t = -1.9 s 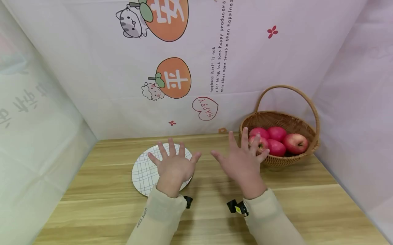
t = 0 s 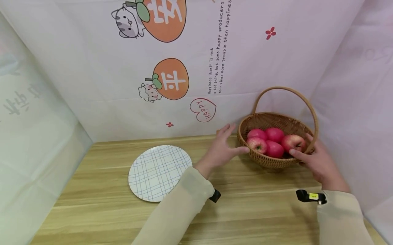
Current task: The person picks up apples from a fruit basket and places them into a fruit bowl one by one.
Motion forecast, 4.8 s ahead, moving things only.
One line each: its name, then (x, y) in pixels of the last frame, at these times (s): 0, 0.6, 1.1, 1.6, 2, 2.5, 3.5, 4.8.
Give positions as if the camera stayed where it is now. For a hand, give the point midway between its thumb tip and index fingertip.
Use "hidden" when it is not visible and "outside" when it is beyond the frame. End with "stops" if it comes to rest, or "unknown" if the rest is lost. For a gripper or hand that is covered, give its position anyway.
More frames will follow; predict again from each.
wicker basket with handle: (277, 140) (274, 138) (272, 138) (269, 138) stops
red-yellow apple: (257, 146) (257, 146) (249, 151) (248, 153) (248, 152) (249, 152) (256, 160) (255, 157)
left hand: (247, 136) (254, 142) (255, 145) (256, 147) (257, 146) (258, 148) (262, 158) (256, 150)
right hand: (302, 141) (293, 144) (290, 147) (287, 149) (287, 150) (287, 150) (287, 150) (288, 153)

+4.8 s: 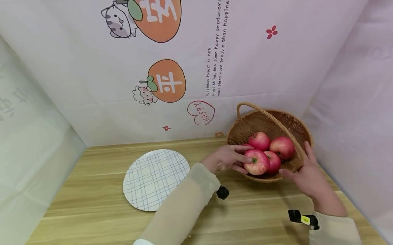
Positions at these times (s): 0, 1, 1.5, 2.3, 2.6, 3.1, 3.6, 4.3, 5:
wicker basket with handle: (270, 144) (271, 145) (271, 145) (264, 147) (260, 148) stops
red-yellow apple: (256, 163) (190, 157) (147, 157) stops
left hand: (257, 154) (191, 151) (149, 152) (145, 153) (145, 153) (144, 151) (137, 149) (154, 137) (225, 147)

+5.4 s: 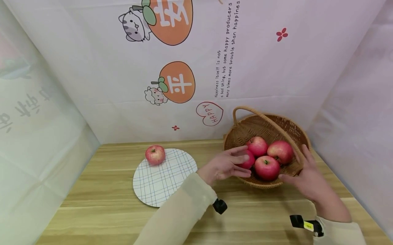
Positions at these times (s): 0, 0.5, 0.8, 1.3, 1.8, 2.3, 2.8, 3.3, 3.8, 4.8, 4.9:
red apple with green stem: (266, 167) (266, 167) (267, 167) (267, 166) (270, 167) (271, 170) (270, 170) (270, 170) (270, 170) (257, 165) (255, 165)
left hand: (252, 152) (264, 155) (266, 157) (271, 158) (273, 161) (275, 164) (276, 164) (276, 165) (277, 164) (265, 159) (263, 158)

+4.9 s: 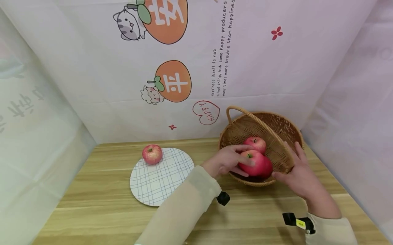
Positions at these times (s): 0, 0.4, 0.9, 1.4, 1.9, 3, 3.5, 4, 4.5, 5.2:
red apple with green stem: (251, 163) (242, 160) (215, 159) (177, 171) (146, 177) (141, 171) stops
left hand: (259, 156) (249, 154) (222, 155) (185, 167) (153, 171) (145, 164) (136, 160) (130, 144) (169, 140) (223, 140)

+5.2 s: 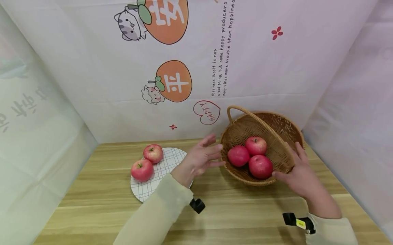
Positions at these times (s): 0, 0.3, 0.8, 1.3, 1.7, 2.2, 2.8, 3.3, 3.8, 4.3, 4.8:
deep red apple: (260, 167) (260, 167) (260, 167) (261, 166) (262, 166) (263, 168) (263, 169) (262, 166) (256, 164) (249, 160) (240, 155)
left hand: (223, 140) (240, 145) (258, 154) (264, 155) (266, 155) (270, 160) (270, 163) (269, 162) (262, 159) (254, 154) (244, 149)

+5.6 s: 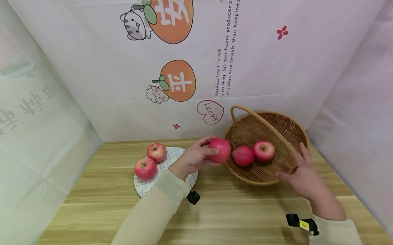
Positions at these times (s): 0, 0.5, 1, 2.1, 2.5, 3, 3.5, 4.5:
deep red apple: (219, 150) (203, 152) (190, 152) (182, 153) stops
left hand: (223, 144) (206, 145) (194, 146) (184, 147) (183, 146) (183, 145) (186, 136) (241, 143)

